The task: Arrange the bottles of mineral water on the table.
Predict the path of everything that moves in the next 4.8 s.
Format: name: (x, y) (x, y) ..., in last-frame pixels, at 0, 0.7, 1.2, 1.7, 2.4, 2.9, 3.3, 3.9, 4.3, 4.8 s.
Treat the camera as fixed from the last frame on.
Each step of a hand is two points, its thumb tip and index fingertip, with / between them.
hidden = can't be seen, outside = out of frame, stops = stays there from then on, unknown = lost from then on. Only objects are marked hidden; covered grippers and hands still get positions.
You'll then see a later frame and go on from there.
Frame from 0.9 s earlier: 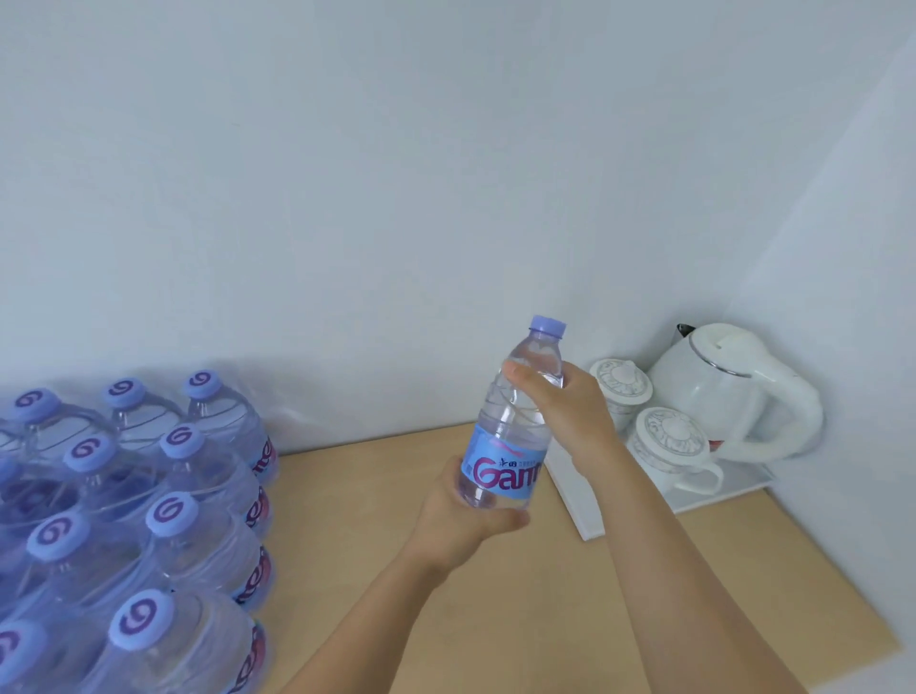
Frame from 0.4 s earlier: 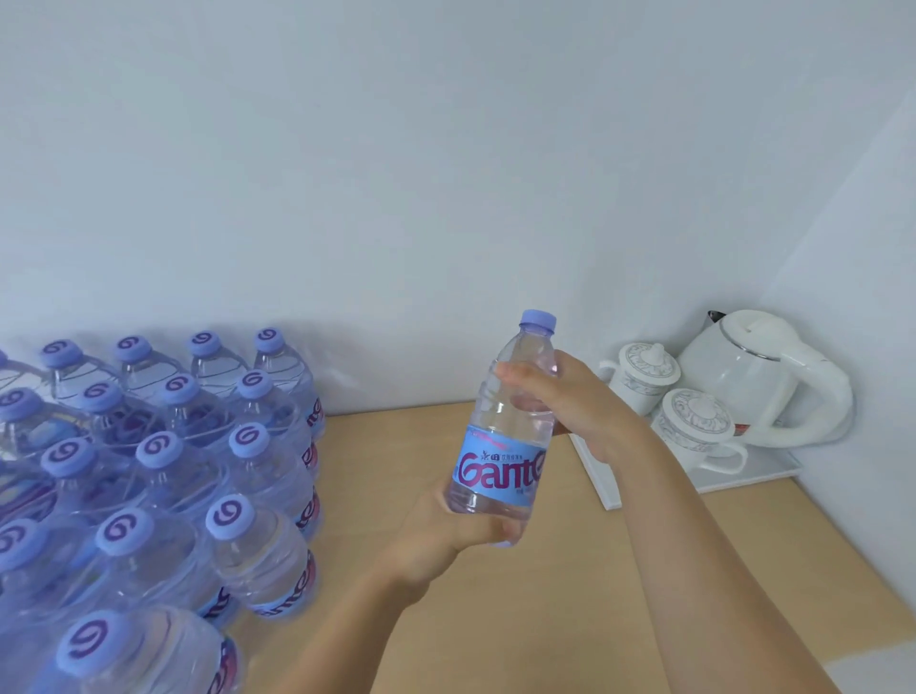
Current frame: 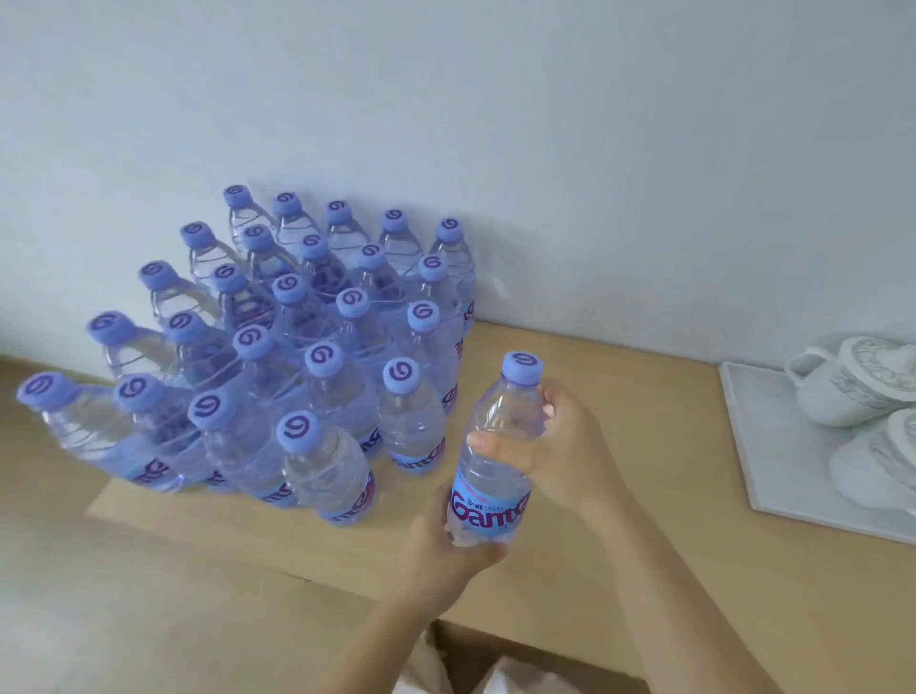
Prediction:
clear water bottle with blue cap and label: (498, 455) (374, 503) (357, 506) (347, 516) (349, 509) (341, 517) (355, 507) (349, 509) (244, 556) (244, 556)
left hand: (509, 550)/(485, 487) (403, 569)/(388, 508) (350, 578)/(348, 519) (284, 454)/(281, 382) (313, 452)/(300, 410) (238, 423)/(212, 361) (245, 434)/(217, 406) (233, 434)/(215, 391) (69, 405)/(6, 361) (121, 415)/(93, 384)
right hand: (471, 442)/(505, 407) (369, 498)/(402, 456) (364, 492)/(392, 456) (343, 465)/(397, 439) (342, 459)/(386, 440) (325, 472)/(391, 433) (342, 482)/(397, 438) (331, 483)/(394, 444) (293, 463)/(312, 473) (151, 451)/(197, 354)

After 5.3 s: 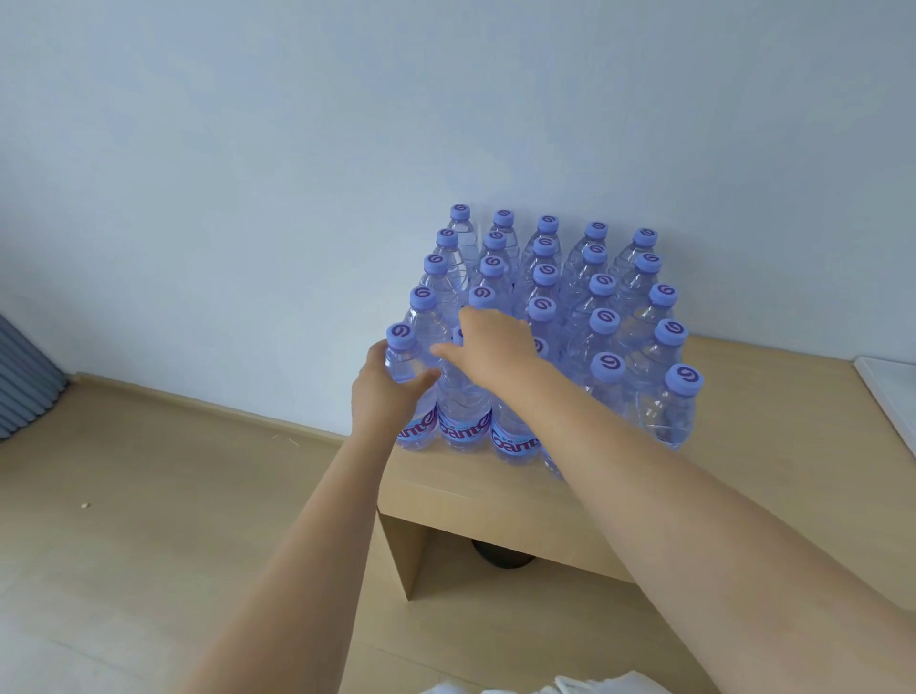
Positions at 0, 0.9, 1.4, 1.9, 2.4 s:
left hand: (432, 365)/(399, 345) (430, 369)/(398, 338) (483, 438)/(407, 404) (479, 446)/(405, 410) (552, 433)/(444, 401)
right hand: (435, 338)/(463, 331) (536, 437)/(544, 448) (571, 474)/(658, 456) (562, 465)/(673, 452) (507, 467)/(607, 436)

